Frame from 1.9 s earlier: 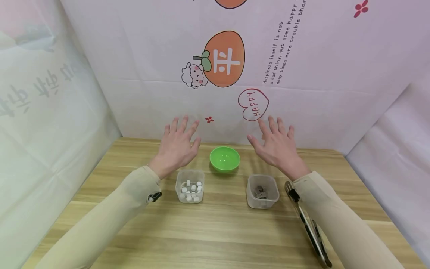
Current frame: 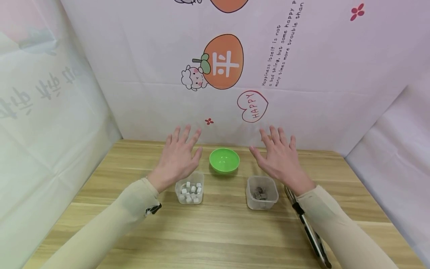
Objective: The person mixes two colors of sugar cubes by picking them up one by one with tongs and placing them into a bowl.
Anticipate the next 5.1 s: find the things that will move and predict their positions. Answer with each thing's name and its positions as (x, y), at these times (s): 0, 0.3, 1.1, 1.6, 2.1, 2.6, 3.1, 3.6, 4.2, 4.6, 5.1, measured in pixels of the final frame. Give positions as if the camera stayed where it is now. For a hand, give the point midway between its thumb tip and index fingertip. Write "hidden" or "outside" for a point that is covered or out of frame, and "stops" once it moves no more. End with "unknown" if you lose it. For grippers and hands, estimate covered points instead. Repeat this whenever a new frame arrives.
left hand: (205, 139) (206, 140) (212, 148) (218, 152) (226, 158) (236, 166) (248, 178) (254, 187) (259, 187) (259, 189) (260, 191)
right hand: (261, 138) (261, 139) (264, 146) (268, 147) (274, 154) (279, 158) (286, 167) (295, 176) (304, 195) (308, 204) (311, 215)

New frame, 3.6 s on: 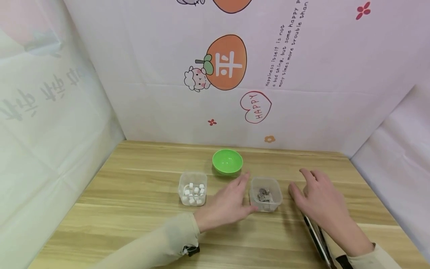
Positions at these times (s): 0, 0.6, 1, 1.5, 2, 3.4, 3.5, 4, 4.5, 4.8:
metal tongs with dark grips: (312, 227) (312, 227) (312, 227) (312, 225) (311, 224) (311, 223) (310, 223) (314, 211) (325, 189) (327, 182)
clear plastic container of brown sugar cubes: (265, 194) (265, 194) (266, 195) (267, 194) (265, 194) (258, 195) stops
left hand: (258, 189) (263, 189) (263, 190) (264, 193) (264, 195) (258, 198) stops
right hand: (300, 178) (309, 197) (313, 206) (316, 217) (315, 219) (317, 234) (317, 234) (323, 217) (339, 192) (346, 178)

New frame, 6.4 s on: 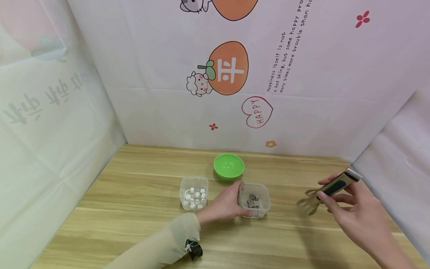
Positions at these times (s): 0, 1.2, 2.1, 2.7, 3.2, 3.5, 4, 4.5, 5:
metal tongs with dark grips: (331, 189) (326, 182) (301, 177) (292, 176) (284, 175) (278, 177) (269, 179) (266, 182) (265, 182)
clear plastic container of brown sugar cubes: (254, 200) hidden (250, 201) (249, 200) (248, 200) (246, 200) (244, 199) stops
right hand: (327, 188) (323, 181) (298, 173) (290, 172) (283, 171) (278, 172) (269, 176) (266, 178) (264, 179)

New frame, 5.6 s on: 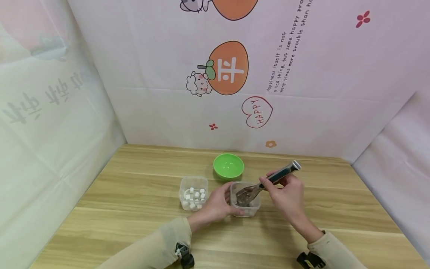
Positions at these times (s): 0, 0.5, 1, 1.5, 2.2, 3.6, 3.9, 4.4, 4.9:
metal tongs with dark grips: (268, 182) (276, 174) (280, 165) (269, 153) (257, 147) (264, 149) (272, 159) (262, 175) (256, 176)
right hand: (269, 178) (277, 170) (282, 159) (271, 147) (259, 142) (265, 145) (271, 154) (262, 172) (256, 174)

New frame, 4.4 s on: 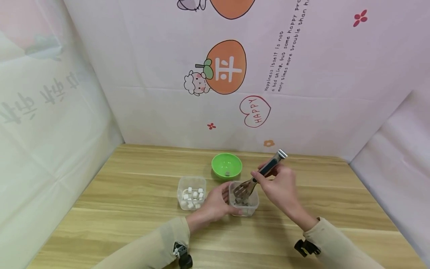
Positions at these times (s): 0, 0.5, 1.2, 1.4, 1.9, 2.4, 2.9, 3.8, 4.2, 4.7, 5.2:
metal tongs with dark grips: (260, 174) (254, 175) (254, 176) (253, 176) (257, 174) (272, 161) (265, 152) (252, 149) (251, 149) (252, 148) (264, 156)
right hand: (260, 171) (254, 173) (254, 173) (254, 174) (258, 171) (273, 155) (267, 147) (254, 145) (254, 144) (256, 141) (267, 147)

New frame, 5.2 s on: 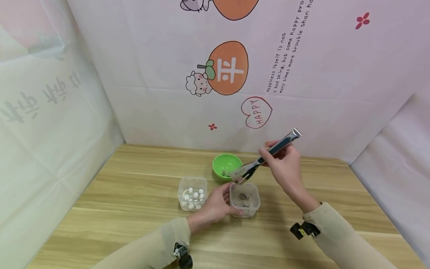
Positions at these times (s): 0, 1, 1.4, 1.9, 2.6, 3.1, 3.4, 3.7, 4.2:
metal tongs with dark grips: (265, 157) (259, 179) (259, 178) (256, 179) (262, 173) (271, 164) (271, 157) (266, 151) (256, 146)
right hand: (268, 148) (259, 175) (259, 174) (256, 175) (264, 167) (274, 156) (276, 149) (271, 144) (260, 140)

